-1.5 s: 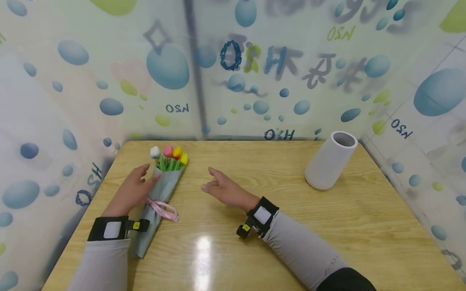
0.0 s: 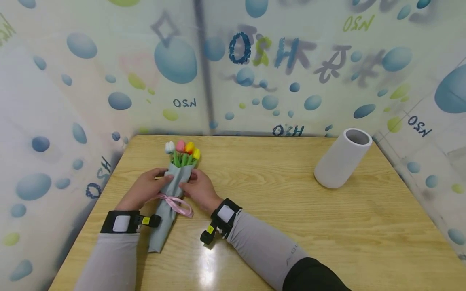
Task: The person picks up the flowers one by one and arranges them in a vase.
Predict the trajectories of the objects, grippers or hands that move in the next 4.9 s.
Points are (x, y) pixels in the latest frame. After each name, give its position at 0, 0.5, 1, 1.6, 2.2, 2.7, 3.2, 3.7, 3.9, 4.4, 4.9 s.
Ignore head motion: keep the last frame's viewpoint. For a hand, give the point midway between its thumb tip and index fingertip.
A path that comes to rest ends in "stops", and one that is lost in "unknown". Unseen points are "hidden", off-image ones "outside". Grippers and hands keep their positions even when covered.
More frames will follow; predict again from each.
tulip bouquet wrapped in pale blue paper: (173, 191) (179, 191) (186, 193) (204, 194) (225, 195) (241, 193) (253, 190) (258, 186) stops
pink ribbon: (170, 200) (177, 201) (185, 201) (202, 202) (225, 201) (241, 199) (253, 197) (258, 193) stops
left hand: (167, 173) (171, 174) (178, 175) (193, 177) (214, 177) (231, 177) (244, 174) (249, 170) (250, 170) (249, 169) (243, 171)
right hand: (178, 178) (183, 177) (190, 178) (206, 178) (227, 177) (243, 177) (255, 175) (261, 172) (262, 172) (262, 171) (268, 167)

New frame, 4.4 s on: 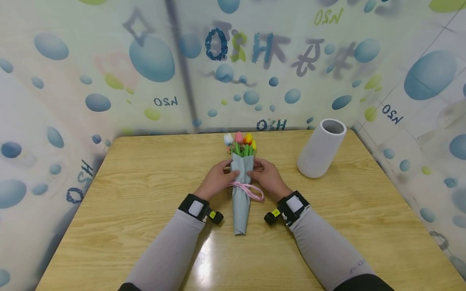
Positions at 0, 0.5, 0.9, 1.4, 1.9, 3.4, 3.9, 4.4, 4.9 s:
left hand: (233, 165) (226, 167) (216, 172) (227, 180) (230, 184) (229, 195) (226, 195) (221, 195) (219, 195)
right hand: (246, 166) (251, 162) (248, 161) (239, 192) (241, 193) (243, 193) (246, 193) (249, 193) (254, 193)

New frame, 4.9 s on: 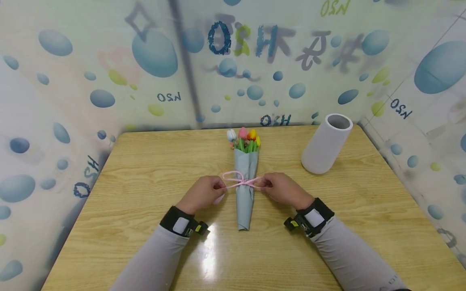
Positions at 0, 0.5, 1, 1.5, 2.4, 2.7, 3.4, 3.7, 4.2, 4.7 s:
left hand: (222, 191) (222, 192) (222, 192) (223, 192) (223, 193) (223, 192) (234, 189) (237, 187) (234, 188) (227, 193)
right hand: (258, 189) (263, 192) (273, 195) (249, 190) (259, 192) (264, 194) (252, 191) stops

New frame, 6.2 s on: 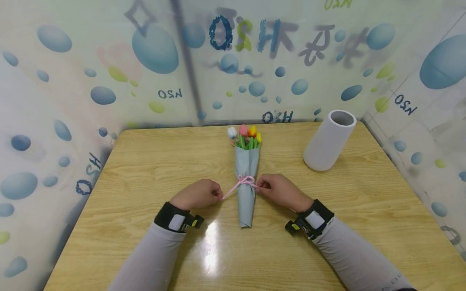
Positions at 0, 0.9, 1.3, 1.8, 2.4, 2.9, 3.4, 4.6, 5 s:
left hand: (216, 201) (237, 186) (235, 188) (228, 188) (216, 181) (197, 174) (196, 173) (236, 184) (237, 183)
right hand: (253, 191) (249, 188) (250, 189) (253, 186) (264, 185) (280, 176) (279, 177) (248, 179) (248, 181)

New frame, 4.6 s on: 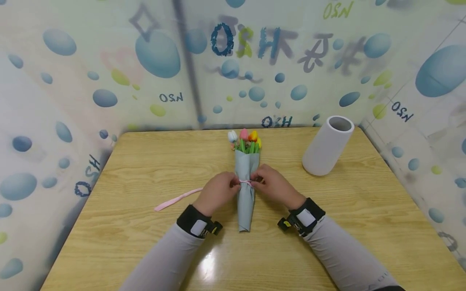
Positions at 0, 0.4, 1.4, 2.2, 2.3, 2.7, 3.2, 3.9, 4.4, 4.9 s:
pink ribbon: (245, 182) (246, 182) (245, 182) (246, 182) (246, 182) (246, 182) (246, 182) (246, 175) (247, 175) (235, 186)
left hand: (235, 187) (237, 186) (235, 185) (231, 188) (230, 188) (230, 188) (239, 183) (235, 176) (226, 166) (188, 173)
right hand: (247, 183) (247, 185) (248, 184) (254, 184) (255, 184) (252, 184) (246, 185) (249, 178) (259, 165) (284, 166)

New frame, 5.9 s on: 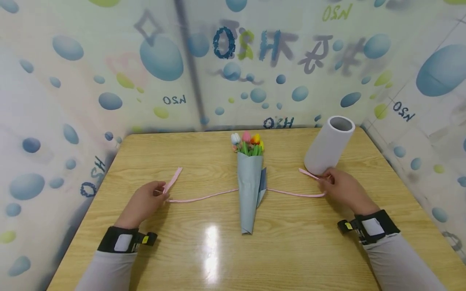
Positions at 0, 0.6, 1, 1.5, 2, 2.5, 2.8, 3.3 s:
tulip bouquet wrapped in pale blue paper: (249, 180) (249, 180) (249, 180) (249, 180) (248, 180) (250, 180) (252, 178) (257, 171)
pink ribbon: (237, 190) (199, 200) stops
left hand: (163, 189) (198, 169) (229, 172) (238, 177) (238, 179) (241, 178) (242, 177) (245, 173)
right hand: (317, 181) (270, 166) (252, 169) (257, 168) (255, 172) (250, 178) (250, 176) (252, 171)

